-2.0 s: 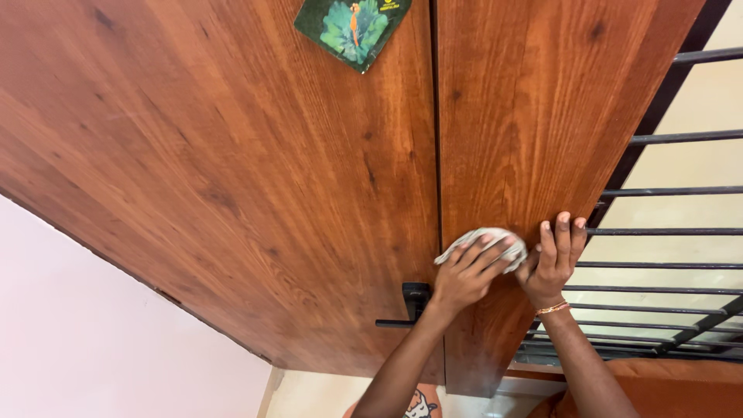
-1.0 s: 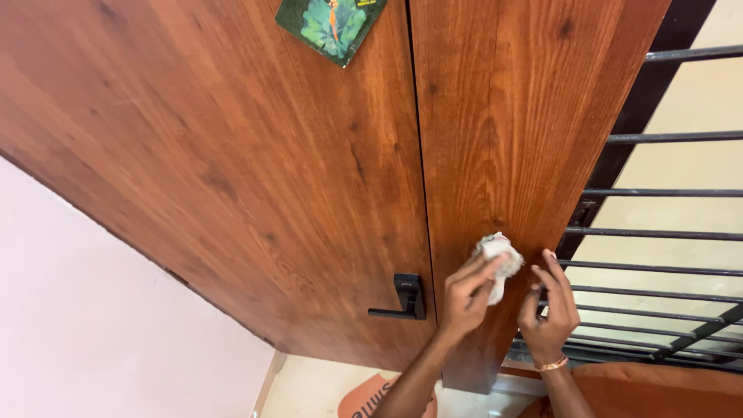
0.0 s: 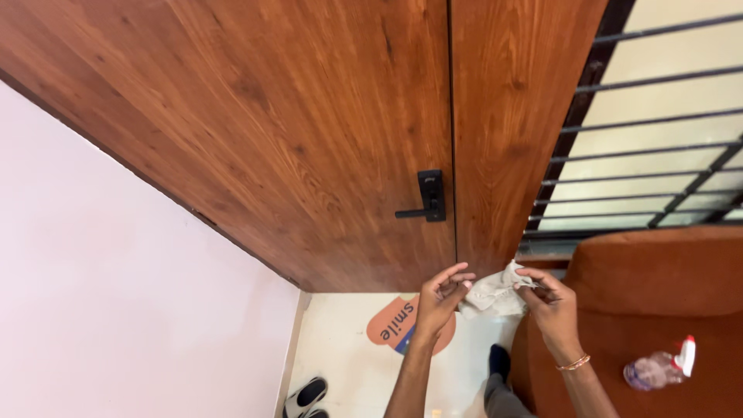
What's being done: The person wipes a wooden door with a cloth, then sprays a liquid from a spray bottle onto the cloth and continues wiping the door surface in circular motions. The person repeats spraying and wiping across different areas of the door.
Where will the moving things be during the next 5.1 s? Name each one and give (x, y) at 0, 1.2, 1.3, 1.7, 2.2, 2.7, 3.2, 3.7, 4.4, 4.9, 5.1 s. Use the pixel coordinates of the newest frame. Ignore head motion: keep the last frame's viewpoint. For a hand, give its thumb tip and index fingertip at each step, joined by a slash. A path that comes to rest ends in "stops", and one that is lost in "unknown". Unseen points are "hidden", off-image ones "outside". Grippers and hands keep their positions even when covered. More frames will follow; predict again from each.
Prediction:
off-white cleaning cloth: (497, 294) (589, 390) (585, 389) (567, 376) (557, 370) stops
clear spray bottle with red and white nozzle: (658, 369) (658, 369) (658, 369) (658, 369) (658, 369) (637, 359) (558, 375) (444, 358) (356, 262) (331, 211) (324, 207)
left hand: (471, 285)/(467, 263) (567, 397)/(571, 384) (569, 393)/(572, 379) (562, 372)/(562, 359) (611, 373)/(598, 339) (633, 384)/(622, 345) (575, 403)/(542, 367) (464, 386)/(434, 347) (375, 281)/(353, 250) (347, 231)/(329, 203) (336, 228)/(324, 198)
right hand: (516, 288)/(516, 272) (630, 414)/(619, 380) (621, 406)/(612, 375) (592, 386)/(584, 361) (644, 383)/(673, 365) (637, 376)/(647, 359) (566, 400)/(571, 364) (440, 373)/(438, 317) (345, 266)/(344, 232) (318, 212)/(320, 179) (310, 204)/(317, 173)

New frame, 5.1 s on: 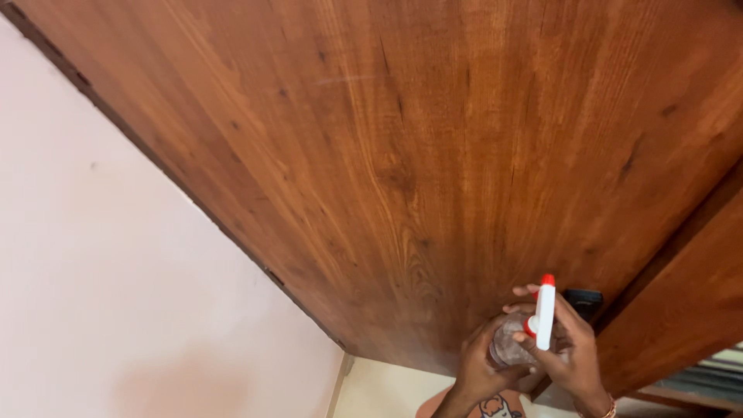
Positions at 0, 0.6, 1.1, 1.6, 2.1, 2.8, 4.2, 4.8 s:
clear spray bottle with red and white nozzle: (522, 333) (482, 349) (478, 368) (485, 399) (480, 396) outside outside outside
left hand: (537, 369)/(514, 315) (487, 378)/(473, 326) (471, 402)/(466, 347) outside/(478, 377) outside/(476, 381) outside outside outside
right hand: (516, 332)/(529, 288) (453, 351)/(471, 303) (458, 356)/(478, 320) (462, 387)/(496, 353) outside/(491, 351) outside outside outside

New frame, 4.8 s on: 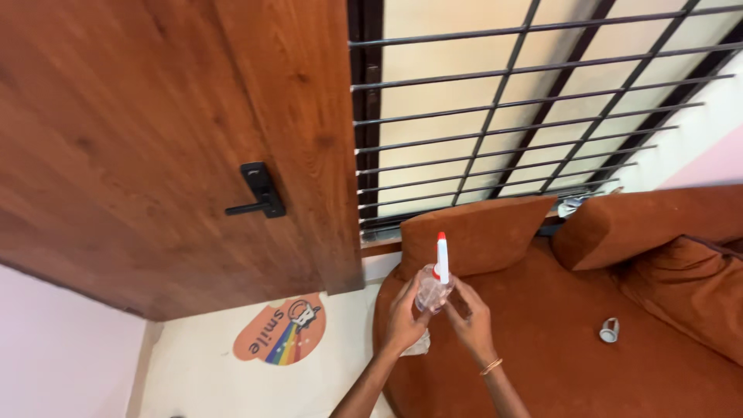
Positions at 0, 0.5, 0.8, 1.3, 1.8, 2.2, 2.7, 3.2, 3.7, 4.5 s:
off-white cleaning cloth: (418, 344) (418, 344) (418, 344) (418, 344) (418, 344) (387, 313) (388, 314) (386, 299) (333, 276) (224, 202)
clear spray bottle with red and white nozzle: (434, 284) (443, 290) (436, 297) (426, 305) (421, 295) stops
left hand: (431, 310)/(420, 273) (433, 307)/(436, 273) (436, 307)/(436, 273) (427, 316)/(428, 282) (422, 312)/(425, 281) (391, 285)/(393, 268) (385, 291)/(385, 283) (377, 293)/(370, 266) (303, 260)/(312, 250) (159, 198)/(155, 178)
right hand: (443, 302)/(449, 275) (450, 306)/(456, 287) (441, 309)/(447, 288) (424, 317)/(435, 300) (438, 331)/(440, 322) (388, 318)/(398, 303) (390, 302)/(392, 295) (388, 285)/(390, 280) (310, 253)/(309, 232) (186, 177)/(187, 171)

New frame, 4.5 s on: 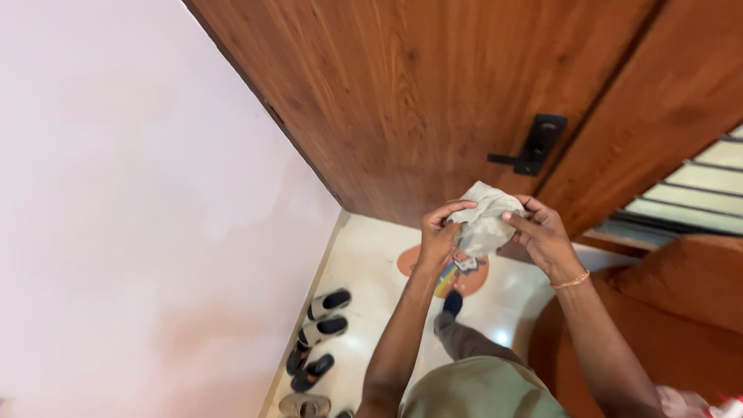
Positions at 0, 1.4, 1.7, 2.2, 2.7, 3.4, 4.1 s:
off-white cleaning cloth: (485, 219) (559, 59) (571, 35) (527, 100) (478, 64) (493, 50) (469, 25)
left hand: (464, 226)/(474, 205) outside outside outside outside (406, 26)/outside (406, 39)/(406, 11)
right hand: (507, 214)/(505, 203) (496, 37)/(529, 9) (498, 11)/outside (471, 80)/(490, 56) (429, 61)/(428, 34) (443, 43)/(445, 18) (413, 16)/outside

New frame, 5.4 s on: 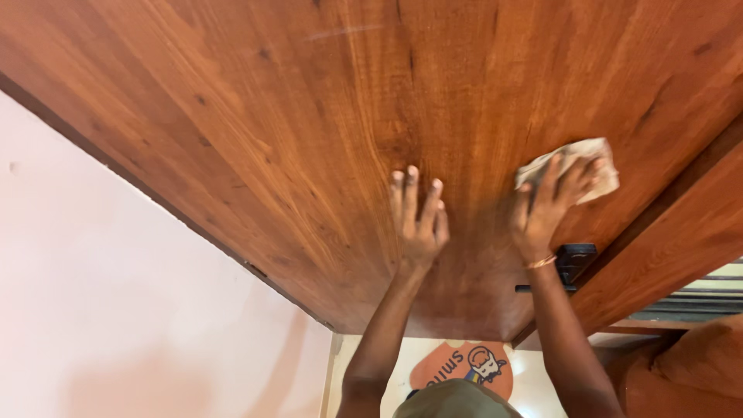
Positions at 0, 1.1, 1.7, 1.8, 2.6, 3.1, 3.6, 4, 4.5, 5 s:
off-white cleaning cloth: (571, 170) (441, 186) (460, 185) (423, 184) (394, 150) (478, 163) (430, 189) (455, 116) (349, 179) (482, 165)
left hand: (436, 198)/(437, 180) (470, 191)/(478, 171) (486, 192)/(501, 173) (450, 188)/(455, 165) (425, 152)/(418, 127) (511, 173)/(512, 148) (459, 186)/(424, 167) (496, 121)/(480, 87) (372, 172)/(339, 151) (513, 184)/(526, 159)
right hand: (527, 181)/(557, 152) (575, 162)/(597, 131) (573, 160)/(593, 129) (571, 161)/(593, 131) (572, 157)/(590, 128) (569, 158)/(586, 129) (562, 151)/(579, 122) (569, 163)/(588, 134) (573, 170)/(590, 143) (565, 171)/(584, 143)

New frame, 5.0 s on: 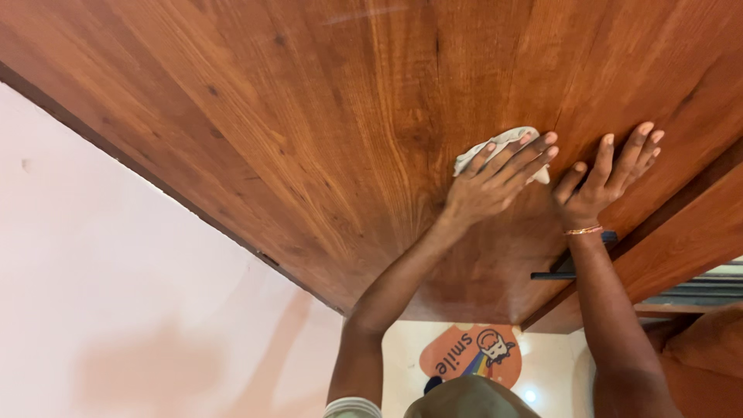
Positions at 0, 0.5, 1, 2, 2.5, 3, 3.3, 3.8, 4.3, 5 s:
off-white cleaning cloth: (503, 154) (345, 177) (534, 104) (447, 93) (564, 173) (500, 246) (483, 290) (498, 364) outside outside
left hand: (534, 174)/(550, 148) (365, 173)/(339, 151) (570, 129)/(592, 104) (481, 97)/(464, 62) (570, 199)/(596, 174) (471, 224)/(492, 203) (451, 260)/(484, 245) (481, 324)/(515, 325) (592, 404)/(627, 414) outside
right hand: (588, 161)/(610, 132) (588, 167)/(612, 140) (580, 190)/(598, 162) (581, 206)/(585, 182) (589, 213)/(588, 196) (585, 250)/(582, 229) (615, 324)/(590, 283) outside outside outside

